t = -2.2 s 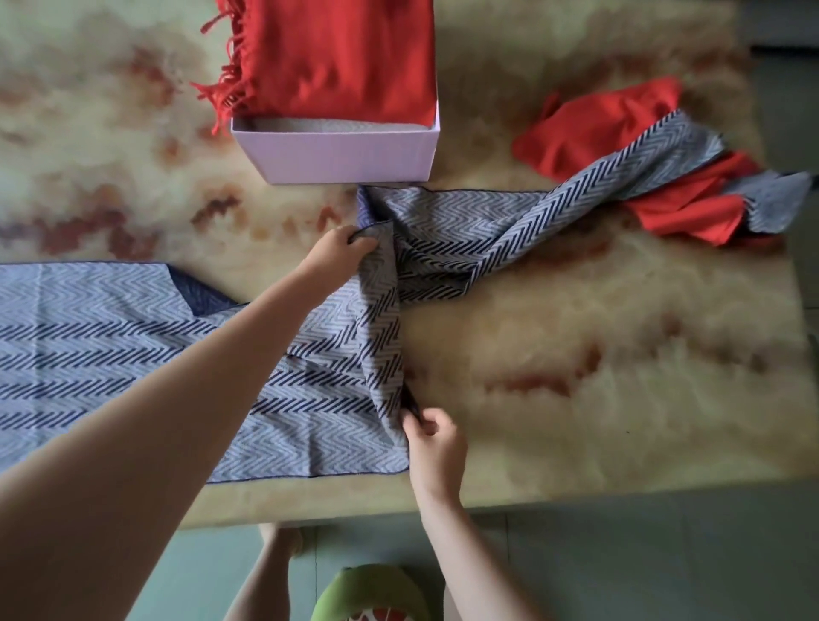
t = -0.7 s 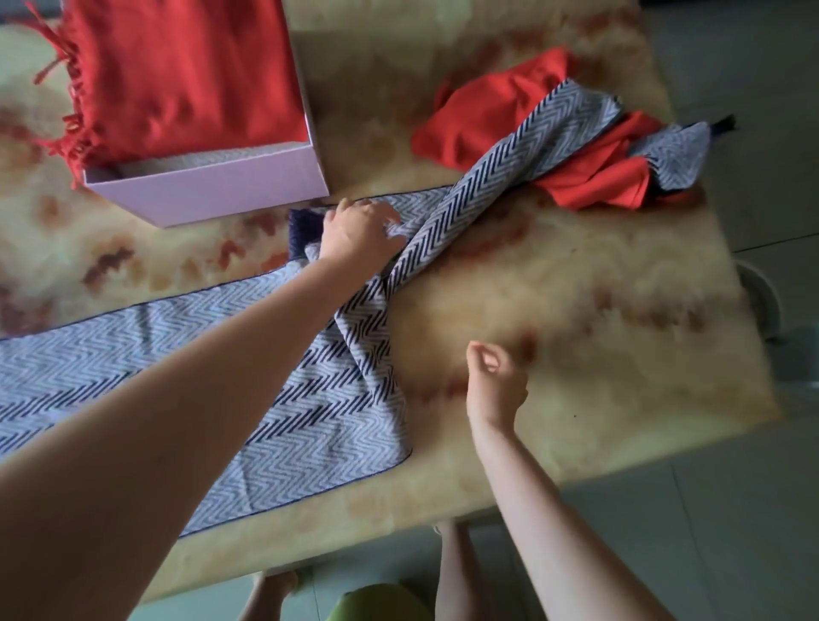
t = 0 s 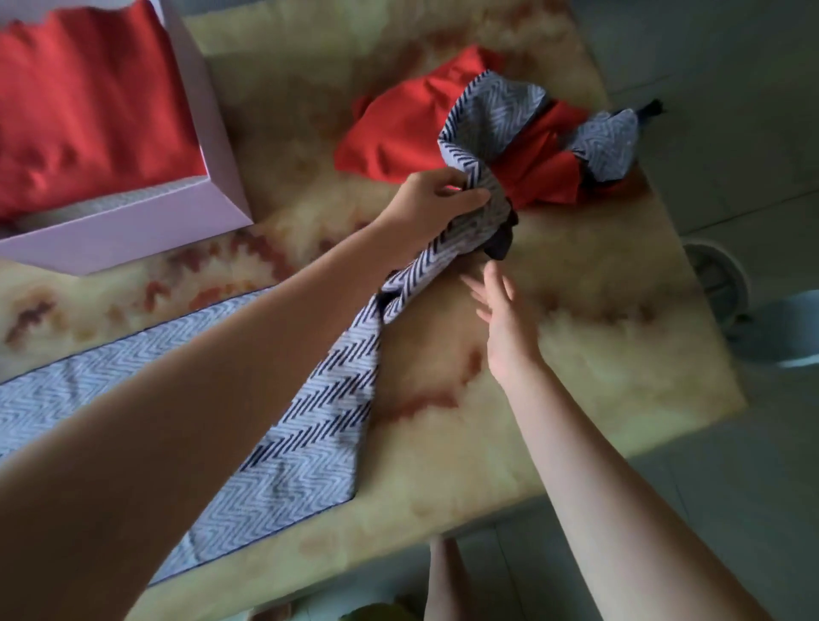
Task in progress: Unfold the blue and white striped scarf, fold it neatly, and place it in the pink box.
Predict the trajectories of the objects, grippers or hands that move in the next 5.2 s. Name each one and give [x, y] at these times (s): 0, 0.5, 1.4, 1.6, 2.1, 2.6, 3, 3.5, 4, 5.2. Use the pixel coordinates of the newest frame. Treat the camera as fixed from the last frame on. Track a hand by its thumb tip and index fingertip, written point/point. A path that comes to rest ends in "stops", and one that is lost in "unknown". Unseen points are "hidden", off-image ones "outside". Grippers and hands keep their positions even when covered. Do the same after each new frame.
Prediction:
blue and white striped scarf: [339, 378] [484, 319] [480, 348] [479, 350] [485, 347] [496, 334] [545, 327] [524, 339] [521, 339] [502, 363]
left hand: [480, 203]/[476, 201] [590, 224]/[594, 198] [517, 248]/[514, 227] [518, 245]/[515, 230] [517, 210]/[502, 197] [560, 165]/[543, 151] [678, 154]/[687, 136] [634, 265]/[652, 246] [594, 204]/[598, 196] [559, 262]/[599, 255]
right hand: [488, 265]/[474, 264] [609, 289]/[601, 288] [635, 335]/[640, 339] [638, 337]/[647, 342] [640, 357]/[642, 363] [591, 223]/[589, 230] [694, 236]/[705, 266] [707, 182]/[675, 194] [764, 195]/[794, 206] [648, 303]/[649, 312]

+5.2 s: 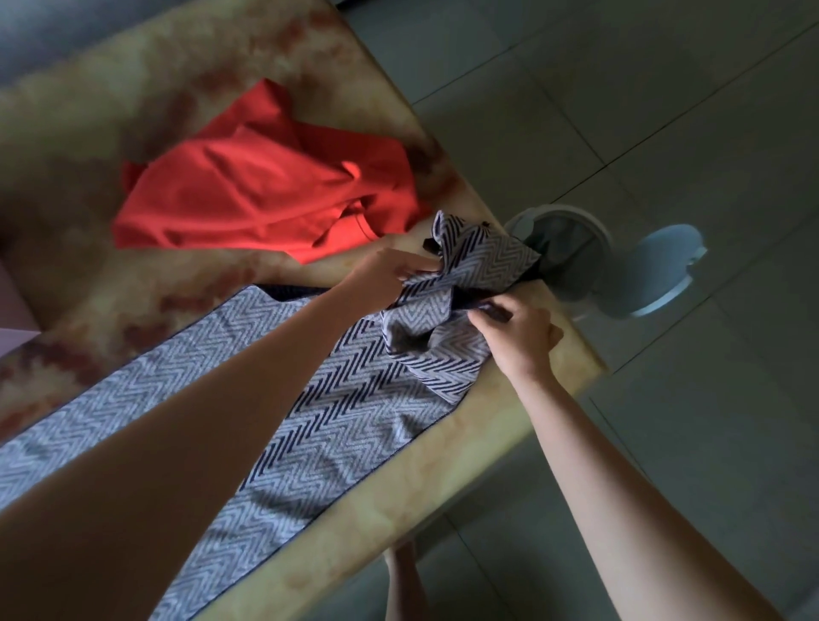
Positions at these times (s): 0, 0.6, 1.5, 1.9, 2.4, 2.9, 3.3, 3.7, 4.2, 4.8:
blue and white striped scarf: [346, 403] [344, 396] [353, 353] [360, 360] [389, 347] [385, 361] [389, 354] [392, 346] [370, 355] [319, 388]
left hand: [378, 284]/[423, 263] [395, 286]/[392, 277] [352, 192]/[388, 163] [416, 211]/[395, 197] [447, 176]/[442, 179] [463, 209]/[452, 207] [454, 182]/[448, 181] [444, 152]/[437, 149] [386, 168]/[400, 157] [356, 226]/[348, 235]
right hand: [471, 303]/[482, 308] [545, 284]/[534, 308] [582, 309]/[571, 321] [519, 295]/[527, 299] [606, 309]/[602, 325] [510, 335]/[548, 308] [495, 359]/[517, 340] [526, 363]/[534, 358] [466, 385]/[475, 342] [506, 332]/[517, 335]

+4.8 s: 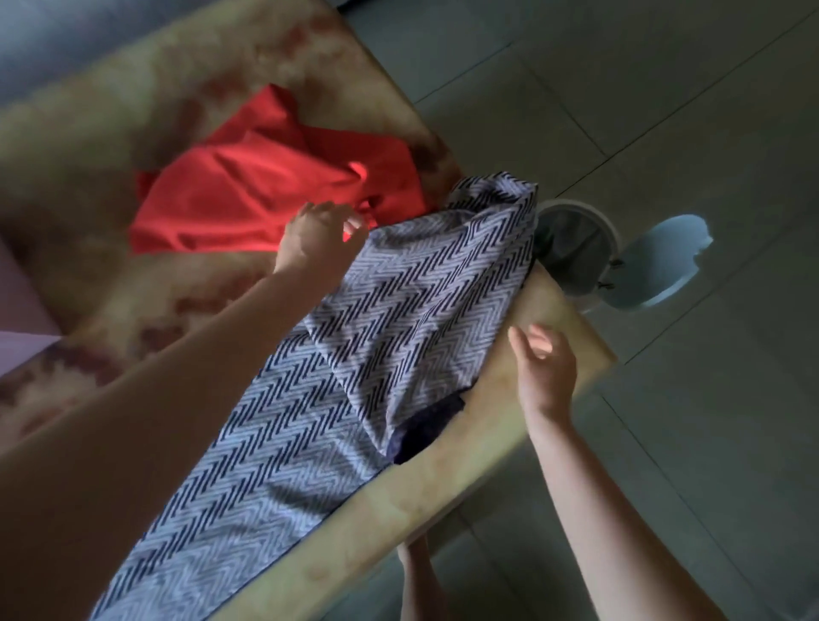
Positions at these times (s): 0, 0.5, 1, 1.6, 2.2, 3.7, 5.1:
blue and white striped scarf: [333, 384] [380, 377] [357, 372] [299, 420] [310, 421] [208, 475] [108, 508]
left hand: [365, 225]/[357, 234] [462, 229]/[455, 197] [381, 213]/[383, 203] [370, 267]/[373, 251] [380, 282]/[376, 264] [242, 368]/[241, 357] [185, 402]/[177, 394]
right hand: [514, 326]/[526, 328] [511, 263]/[525, 262] [486, 295]/[500, 303] [464, 315]/[481, 319] [464, 294]/[493, 291] [252, 411]/[258, 409] [280, 525]/[298, 498]

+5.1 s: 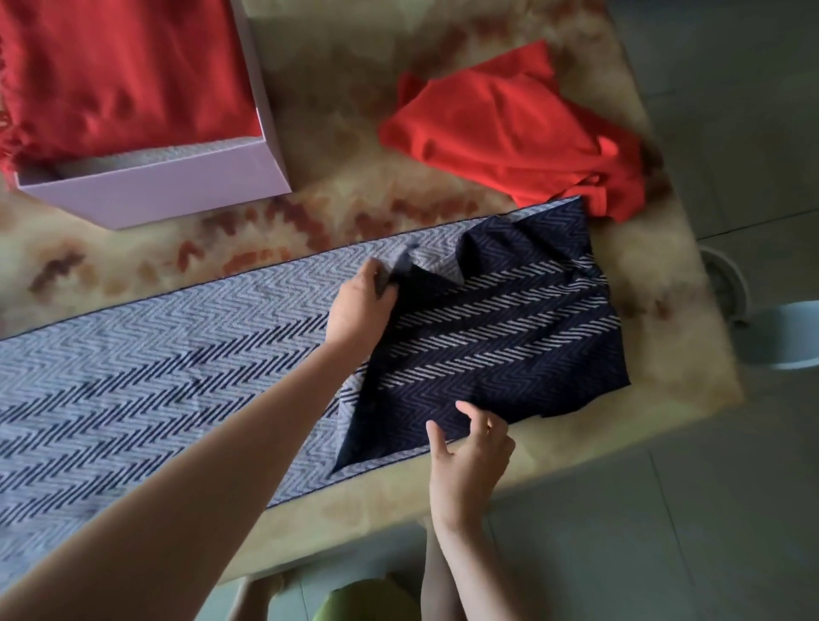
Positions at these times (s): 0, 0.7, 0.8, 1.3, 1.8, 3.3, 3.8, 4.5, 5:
blue and white striped scarf: [301, 352] [238, 392] [236, 391] [237, 393] [124, 427] outside outside outside outside
left hand: [393, 287]/[382, 279] [326, 349]/[291, 329] [324, 351]/[286, 330] [315, 401]/[312, 403] [183, 463]/[189, 466] outside outside outside outside
right hand: [428, 426]/[454, 409] [334, 274]/[319, 248] [316, 278]/[304, 250] [284, 262]/[288, 252] [168, 296]/[167, 284] outside outside outside outside

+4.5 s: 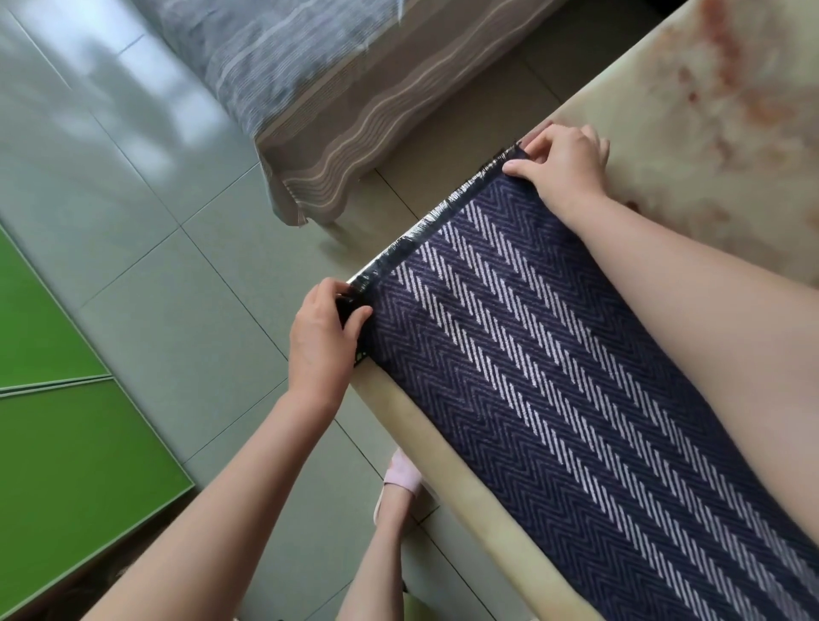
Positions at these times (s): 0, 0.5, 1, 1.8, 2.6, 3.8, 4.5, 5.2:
blue and white striped scarf: [582, 384] [591, 408] [585, 414] [595, 454] [609, 448] [650, 487] [670, 506] [686, 513]
left hand: [364, 305]/[350, 296] [359, 321]/[340, 293] [349, 316]/[333, 288] [483, 350]/[473, 290] [604, 264]/[620, 239] [662, 380]/[677, 320] [763, 419]/[769, 395] [774, 420]/[803, 381]
right hand: [506, 153]/[526, 149] [532, 171]/[545, 161] [540, 157]/[548, 158] [608, 276]/[631, 236] [702, 362]/[711, 367] [703, 417]/[738, 374] outside outside

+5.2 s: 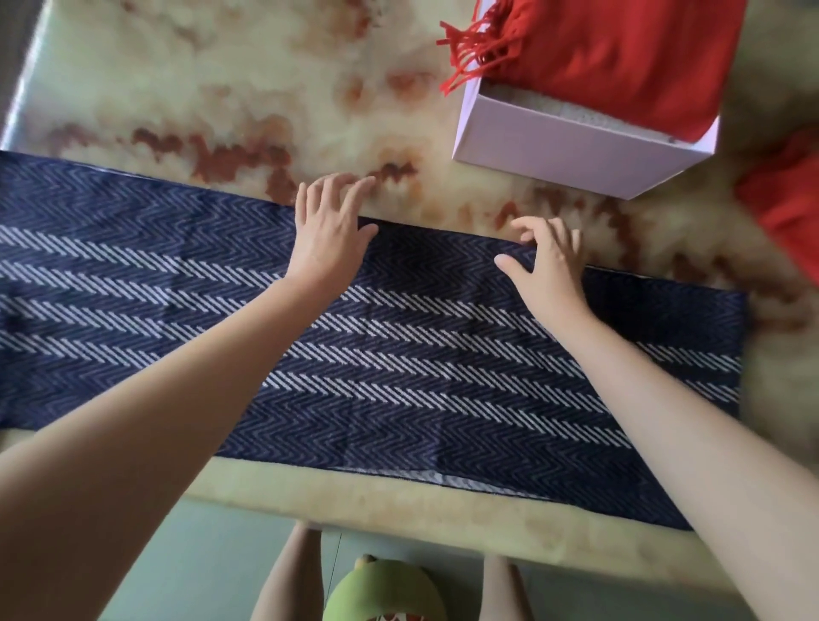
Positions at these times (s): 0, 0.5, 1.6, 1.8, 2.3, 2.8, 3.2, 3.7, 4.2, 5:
blue and white striped scarf: [377, 346] [367, 346] [369, 350] [367, 349] [368, 352] [388, 347] [407, 352] [420, 356] [423, 356] [463, 365]
left hand: [371, 227]/[366, 182] [395, 478]/[394, 441] [401, 464]/[401, 461] [398, 483]/[401, 465] [419, 435]/[436, 416] [541, 334]/[548, 279] [569, 330]/[576, 269] [573, 391]/[568, 329] [591, 420]/[585, 361] [598, 483]/[607, 436]
right hand: [500, 253]/[514, 229] [462, 481]/[469, 450] [483, 464]/[476, 470] [481, 477]/[478, 488] [524, 419]/[515, 414] [662, 285]/[662, 270] [671, 275]/[673, 278] [697, 330]/[737, 321] [724, 363]/[734, 375] [710, 520]/[730, 535]

